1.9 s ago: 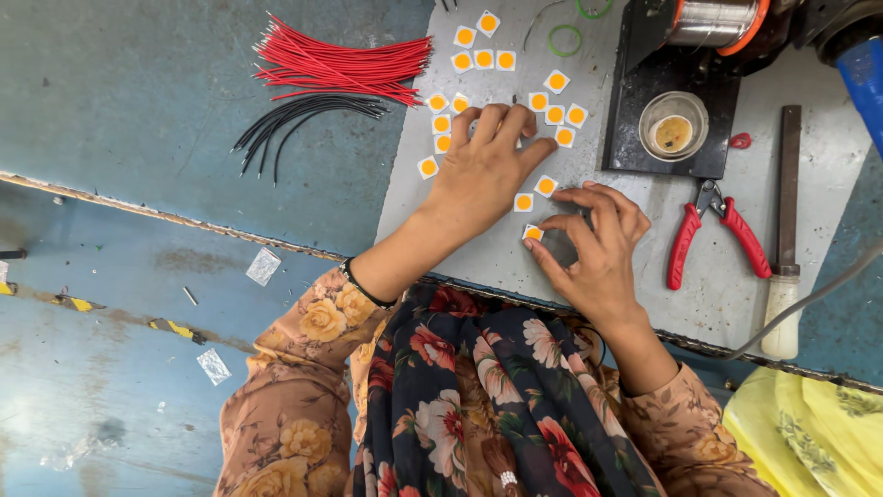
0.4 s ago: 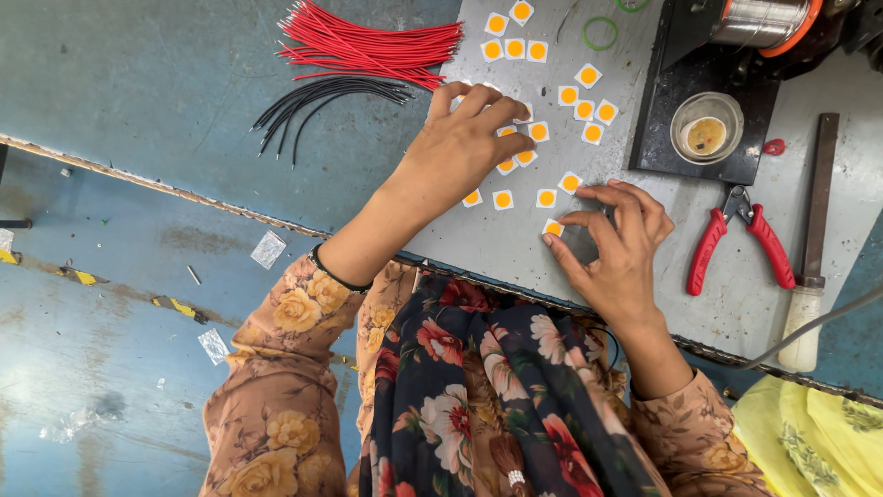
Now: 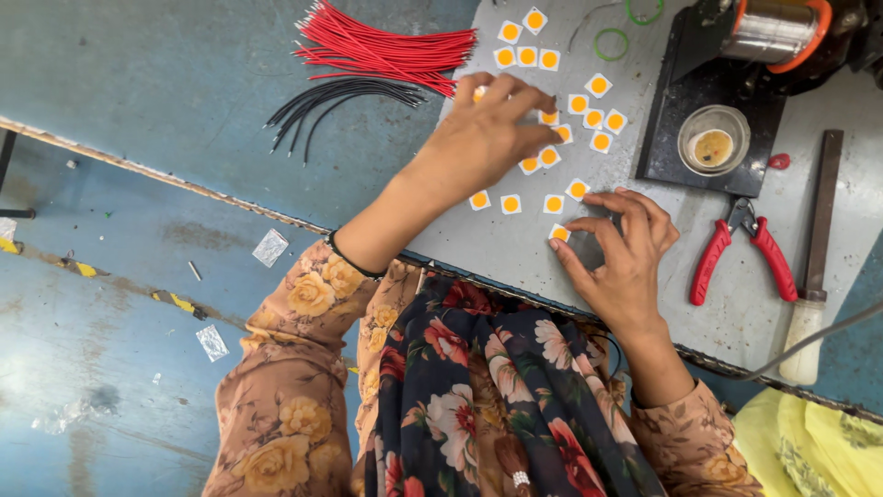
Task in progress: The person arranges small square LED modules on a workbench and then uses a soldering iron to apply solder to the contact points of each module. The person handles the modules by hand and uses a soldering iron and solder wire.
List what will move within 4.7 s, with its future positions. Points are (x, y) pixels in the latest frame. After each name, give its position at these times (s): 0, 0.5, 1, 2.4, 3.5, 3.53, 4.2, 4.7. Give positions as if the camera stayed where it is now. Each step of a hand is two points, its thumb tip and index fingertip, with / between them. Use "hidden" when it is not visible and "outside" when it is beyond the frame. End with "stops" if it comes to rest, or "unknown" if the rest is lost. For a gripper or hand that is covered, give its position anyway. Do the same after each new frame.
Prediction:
bundle of black wires: (331, 94) (331, 94) (331, 94) (331, 94) (331, 94) (331, 94) (331, 94) (288, 123)
square yellow-and-white LED module: (535, 21) (535, 21) (535, 21) (535, 21) (537, 17) (535, 19) (540, 41) (543, 81)
left hand: (530, 151)/(550, 136) (484, 131)/(517, 112) (469, 157)/(481, 142) (480, 147)/(497, 111) (505, 67)/(544, 30) (506, 70)/(544, 35) (496, 67)/(531, 37) (418, 97)/(424, 41)
right hand: (554, 242)/(571, 232) (558, 243)/(575, 231) (556, 243)/(573, 231) (558, 243)/(570, 232) (561, 241)/(573, 229) (560, 241)/(573, 229) (559, 244)/(572, 232) (577, 246)/(586, 239)

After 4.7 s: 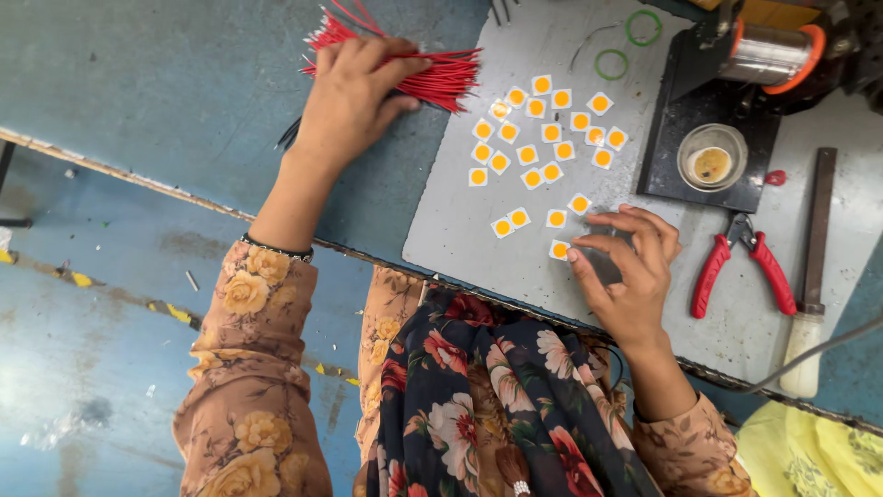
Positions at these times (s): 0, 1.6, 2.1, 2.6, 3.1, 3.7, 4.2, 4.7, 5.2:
blue soldering iron: hidden hidden outside (769, 238) (693, 253) (669, 262) (648, 267) (641, 278) (621, 280)
thin piece of solder wire: (586, 37) (586, 37) (565, 100) (545, 160) (526, 217) stops
bundle of black wires: (292, 133) (301, 150) stops
left hand: (420, 109)/(425, 56) (546, 73)/(561, 66) (590, 23)/(596, 8) (487, 204)/(492, 174) (517, 212)/(516, 203) stops
right hand: (573, 254)/(582, 247) outside outside (817, 267)/(799, 237) (749, 277)/(729, 254) (725, 289)/(710, 273) (687, 309)/(686, 276) (672, 335)/(679, 292) (653, 338)/(653, 299)

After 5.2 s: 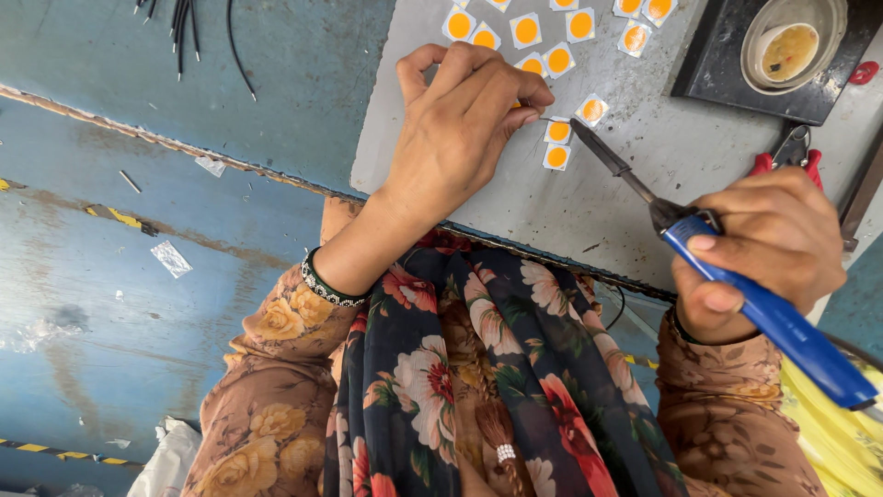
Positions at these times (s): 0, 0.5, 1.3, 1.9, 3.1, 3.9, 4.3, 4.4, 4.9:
blue soldering iron: (698, 243) (732, 242) (687, 250) (769, 219) (733, 230) (715, 241) (704, 237) (703, 240) (736, 243)
thin piece of solder wire: (548, 117) (539, 125) (526, 136) (554, 108) (602, 101) (571, 120) (566, 119) (566, 120) (561, 114)
left hand: (536, 110)/(539, 95) (521, 117)/(523, 105) (514, 128)/(513, 120) (537, 96)/(539, 82) (595, 85)/(600, 75) (557, 109)/(562, 97) (556, 107)/(561, 96) (557, 108)/(562, 96) (548, 107)/(548, 93)
right hand: (713, 306)/(716, 241) (764, 294)/(767, 236) (698, 298)/(706, 236) (821, 274)/(803, 224) (758, 276)/(755, 222) (747, 295)/(746, 237) (737, 294)/(732, 241) (725, 276)/(726, 230) (792, 309)/(782, 252)

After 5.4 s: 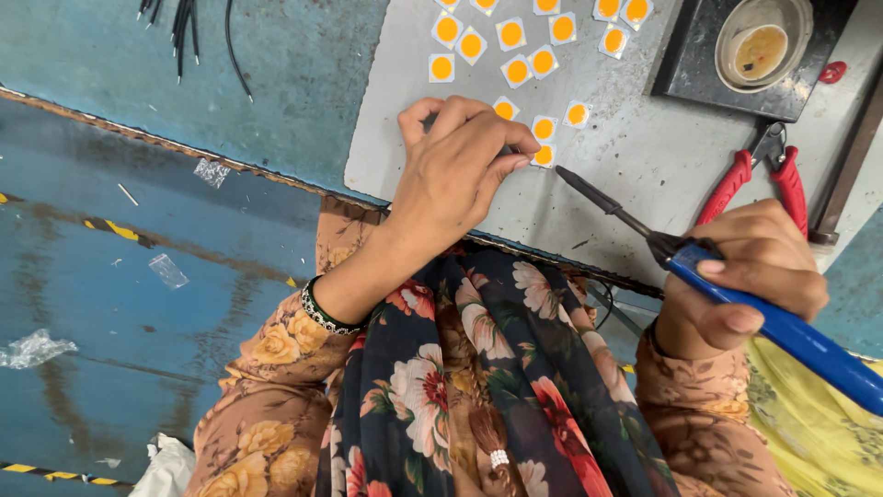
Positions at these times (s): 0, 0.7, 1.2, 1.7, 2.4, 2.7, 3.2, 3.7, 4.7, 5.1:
blue soldering iron: (701, 269) (689, 269) (673, 276) (684, 269) (662, 260) (724, 269) (683, 273) (678, 298) (634, 232) (637, 240)
thin piece of solder wire: (535, 163) (541, 160) (541, 161) (527, 145) (523, 149) (527, 153) (535, 163) (494, 142) (469, 137) (469, 139)
left hand: (524, 158)/(526, 147) (529, 160)/(531, 148) (533, 158)/(532, 148) (510, 151)/(508, 140) (514, 149)/(510, 140) (511, 158)/(507, 149) (518, 165)/(515, 157) (478, 148)/(475, 138) (453, 138)/(450, 129) (452, 140)/(449, 132)
right hand: (746, 316)/(734, 258) (729, 323)/(725, 263) (693, 316)/(695, 265) (705, 320)/(708, 268) (676, 317)/(690, 256) (766, 324)/(771, 268) (710, 326)/(724, 271) (675, 349)/(679, 306) (663, 278)/(684, 222) (662, 288)/(686, 226)

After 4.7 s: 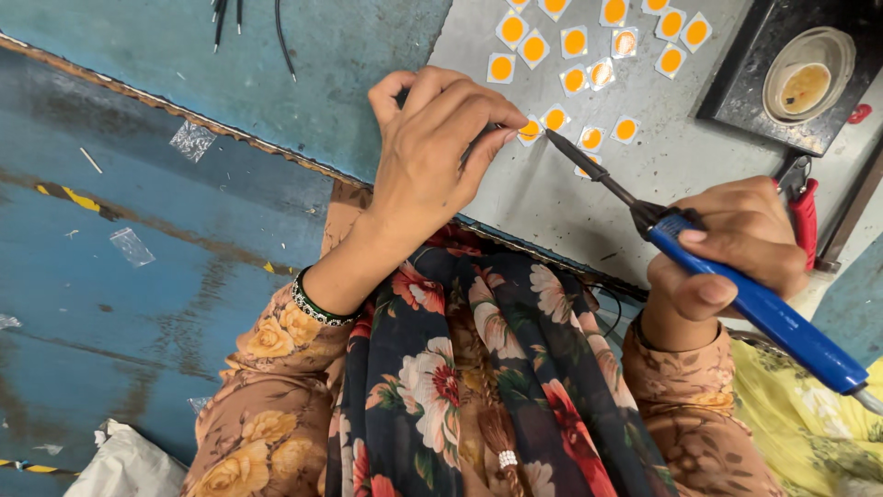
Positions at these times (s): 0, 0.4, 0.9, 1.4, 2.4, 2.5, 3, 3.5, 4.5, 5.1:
blue soldering iron: (682, 242) (688, 249) (664, 252) (680, 251) (640, 244) (650, 249) (727, 225) (713, 230) (708, 244) (674, 239)
thin piece of solder wire: (528, 133) (527, 134) (527, 133) (505, 126) (501, 133) (499, 133) (540, 109) (565, 113) (533, 117) (531, 119)
left hand: (510, 131)/(511, 122) (508, 133)/(509, 124) (512, 133)/(514, 125) (490, 132)/(486, 121) (482, 136)/(483, 127) (482, 133)/(481, 127) (524, 106)/(528, 96) (553, 108)/(556, 101) (518, 115)/(517, 104) (520, 118)/(518, 110)
right hand: (717, 286)/(725, 237) (720, 294)/(730, 240) (677, 290)/(689, 242) (699, 298)/(723, 244) (651, 297)/(671, 238) (676, 301)/(692, 241) (771, 277)/(770, 221) (752, 278)/(754, 226) (737, 300)/(748, 240) (693, 284)/(701, 228)

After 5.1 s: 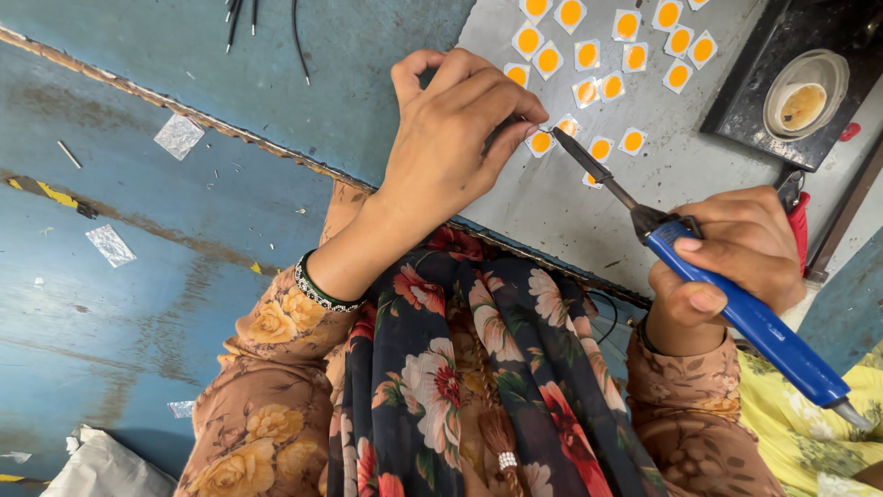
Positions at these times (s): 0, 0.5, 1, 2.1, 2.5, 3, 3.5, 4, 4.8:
blue soldering iron: (680, 248) (732, 252) (719, 245) (699, 247) (689, 246) (678, 242) (816, 210) (755, 197) (720, 211)
thin piece of solder wire: (544, 128) (552, 122) (583, 123) (556, 125) (551, 127) (546, 127) (596, 90) stops
left hand: (533, 127)/(532, 119) (536, 121)/(539, 112) (568, 121)/(573, 111) (539, 120)/(546, 112) (538, 122)/(542, 116) (537, 121)/(542, 116) (578, 91)/(579, 77) (579, 86)/(585, 75) (582, 84)/(589, 73)
right hand: (700, 292)/(704, 239) (779, 303)/(778, 255) (761, 286)/(765, 240) (728, 297)/(740, 244) (720, 291)/(724, 237) (704, 284)/(712, 229) outside/(871, 224) (806, 229)/(796, 194) (751, 246)/(750, 206)

